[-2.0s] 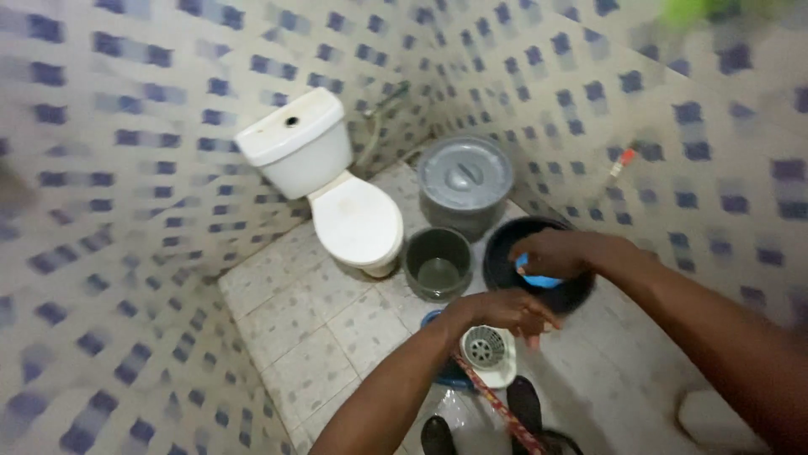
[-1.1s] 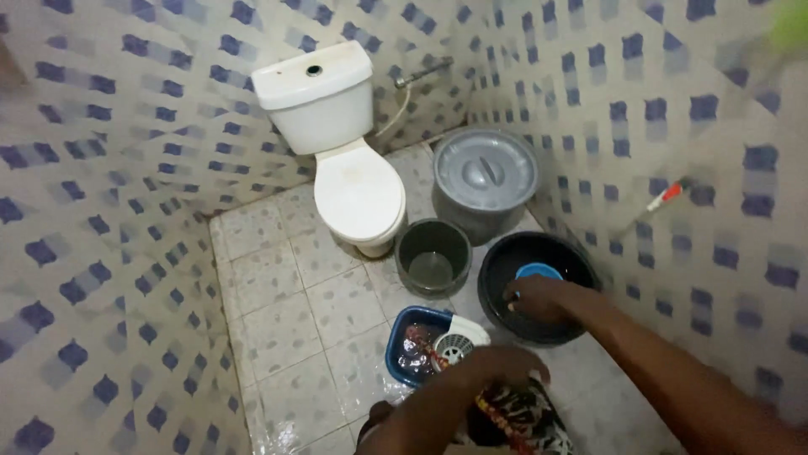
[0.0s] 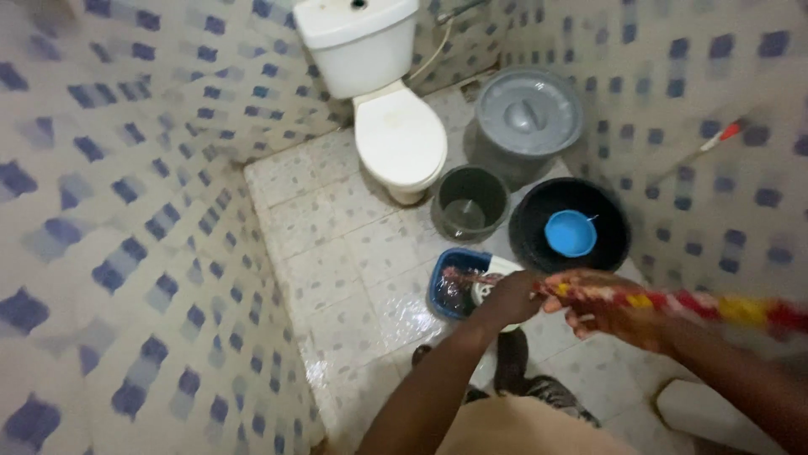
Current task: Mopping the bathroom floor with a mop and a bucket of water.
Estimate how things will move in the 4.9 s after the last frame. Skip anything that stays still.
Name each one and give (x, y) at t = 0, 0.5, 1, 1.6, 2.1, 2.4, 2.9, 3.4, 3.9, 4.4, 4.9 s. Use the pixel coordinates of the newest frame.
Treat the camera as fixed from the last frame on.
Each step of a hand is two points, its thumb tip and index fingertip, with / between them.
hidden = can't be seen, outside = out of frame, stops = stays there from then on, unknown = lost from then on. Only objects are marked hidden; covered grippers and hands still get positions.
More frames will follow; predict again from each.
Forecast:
mop with red floral handle: (549, 289) (566, 233) (596, 215) (637, 171) (768, 157) outside (757, 168) outside (801, 238) (800, 222) outside
left hand: (546, 322)/(551, 298) (564, 264)/(552, 251) (558, 217)/(545, 218) (569, 154)/(551, 170) (636, 137)/(603, 177) (710, 98)/(691, 88) (665, 133)/(653, 123) (800, 143)/(788, 140) (726, 197)/(725, 145) (689, 199)/(668, 165) (713, 195)/(696, 180)
right hand: (575, 297)/(548, 285) (559, 196)/(559, 225) (545, 175)/(567, 207) (597, 86)/(608, 121) outside outside outside outside outside/(790, 167) (743, 144)/(729, 187) (780, 142)/(748, 174)

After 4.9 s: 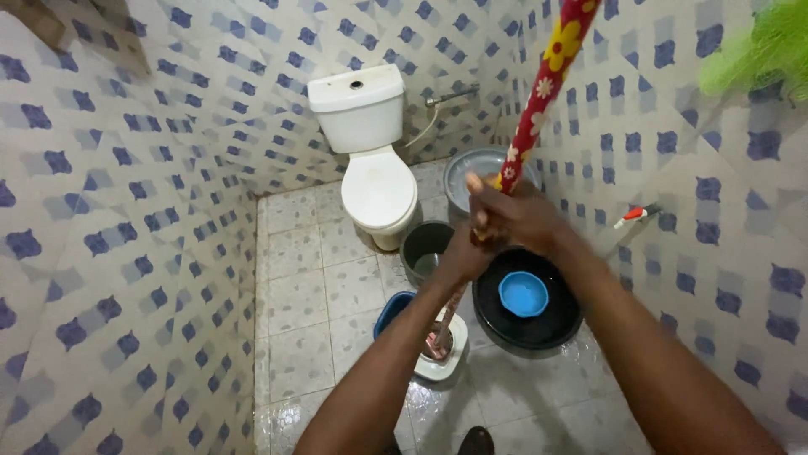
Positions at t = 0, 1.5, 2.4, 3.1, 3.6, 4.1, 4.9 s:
mop with red floral handle: (481, 234) (486, 237) (489, 214) (504, 214) (528, 217) (485, 225) (472, 189)
left hand: (506, 235)/(500, 223) (501, 236)/(498, 243) (514, 218)/(508, 213) (522, 230)/(520, 224) (549, 236)/(554, 216) (505, 229)/(498, 238) (490, 202)/(487, 214)
right hand: (466, 183)/(469, 207) (509, 172)/(503, 206) (492, 147)/(493, 188) (522, 146)/(510, 184) (541, 144)/(535, 194) (491, 143)/(493, 175) (479, 87)/(482, 128)

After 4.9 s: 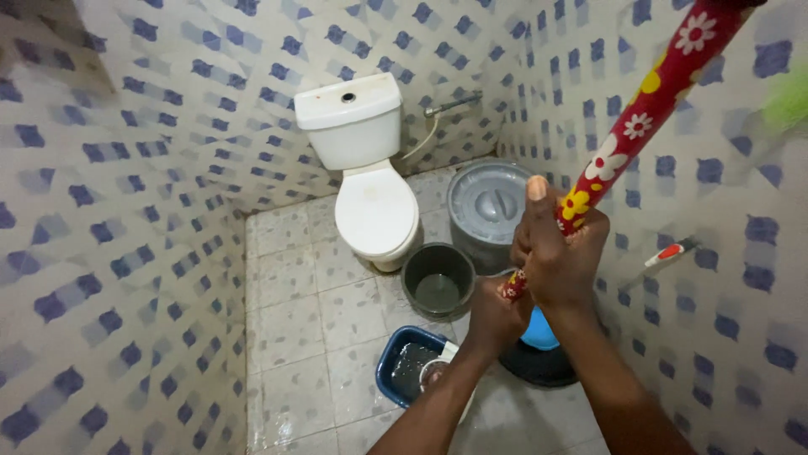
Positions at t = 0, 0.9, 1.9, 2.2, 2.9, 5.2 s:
mop with red floral handle: (514, 286) (447, 280) (263, 193) (267, 175) (305, 200) (245, 185)
left hand: (528, 283)/(524, 295) (474, 281)/(479, 279) (337, 209)/(339, 210) (306, 192)/(303, 204) (290, 201)/(290, 198) (271, 211)/(269, 206)
right hand: (534, 184)/(535, 231) (425, 219)/(436, 244) outside/(166, 25) (233, 79)/(253, 108) (438, 202)/(437, 181) (253, 174)/(254, 194)

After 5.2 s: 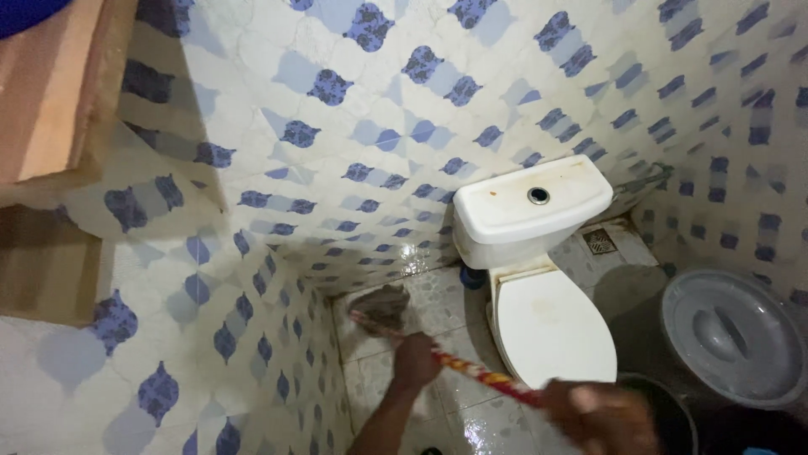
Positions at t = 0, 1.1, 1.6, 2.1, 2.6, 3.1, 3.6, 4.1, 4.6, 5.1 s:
mop with red floral handle: (442, 358) (492, 366) (477, 407) (554, 378) (506, 427) (558, 393) (512, 427) (584, 437) outside outside
left hand: (443, 358)/(436, 350) (489, 362)/(474, 364) (476, 399)/(471, 387) (553, 378)/(537, 379) (497, 418)/(484, 409) (558, 390)/(546, 382) (495, 400)/(485, 398) (557, 395)/(546, 389) outside (585, 448)/(573, 437)
right hand: (572, 439)/outside (630, 381)/(617, 406) outside outside outside/(700, 448) (773, 421)/outside (738, 440)/outside outside outside outside

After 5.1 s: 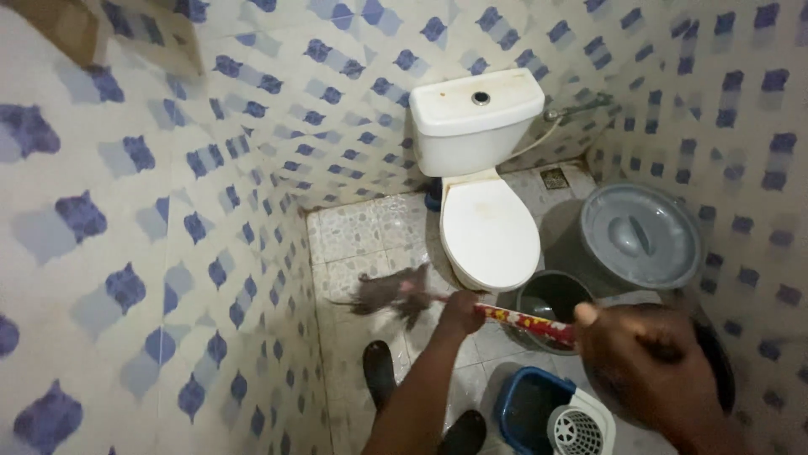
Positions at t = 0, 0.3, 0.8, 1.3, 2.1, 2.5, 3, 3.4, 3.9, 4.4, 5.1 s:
mop with red floral handle: (485, 311) (514, 316) (424, 365) (535, 368) (437, 400) (467, 393) (438, 354) (394, 345) (412, 306) (415, 299) (354, 284)
left hand: (484, 308)/(477, 303) (515, 320)/(508, 316) (426, 355)/(419, 347) (535, 360)/(524, 357) (446, 387)/(432, 382) (472, 379)/(457, 372) (444, 338)/(440, 332) (414, 331)/(410, 312) (431, 305)/(427, 297) (427, 305)/(418, 294) (373, 274)/(362, 275)
right hand: (597, 316)/(619, 365) (643, 308)/(654, 347) (554, 359)/(578, 405) (676, 393)/(687, 433) (561, 353)/(593, 411) (549, 371)/(568, 443) (487, 436)/outside (400, 404)/(393, 407) (430, 384)/(416, 391) (472, 349)/(473, 365) (383, 319)/(387, 339)

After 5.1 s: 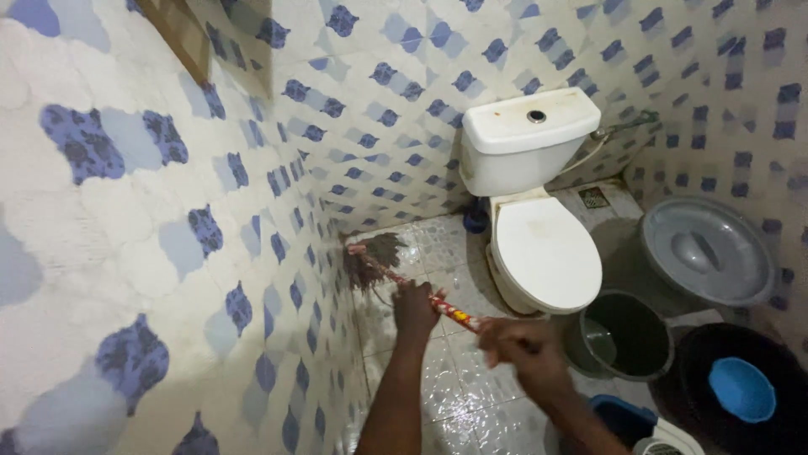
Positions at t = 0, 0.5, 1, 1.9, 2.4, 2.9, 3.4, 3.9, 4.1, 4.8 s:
mop with red floral handle: (437, 303) (549, 414) outside outside (624, 434) (587, 407) (565, 374) (576, 334) (582, 352) (558, 424)
left hand: (443, 294)/(430, 295) (547, 403)/(532, 410) (697, 440)/(688, 428) outside/(626, 448) (598, 412)/(582, 407) (563, 389)/(551, 388) (548, 358)/(531, 360) (589, 348)/(569, 355) (603, 363)/(581, 357) (542, 414)/(526, 416)
right hand: (496, 338)/(503, 360) (720, 395)/(709, 419) outside outside outside (760, 387)/(720, 377) (789, 289)/(771, 303) unknown

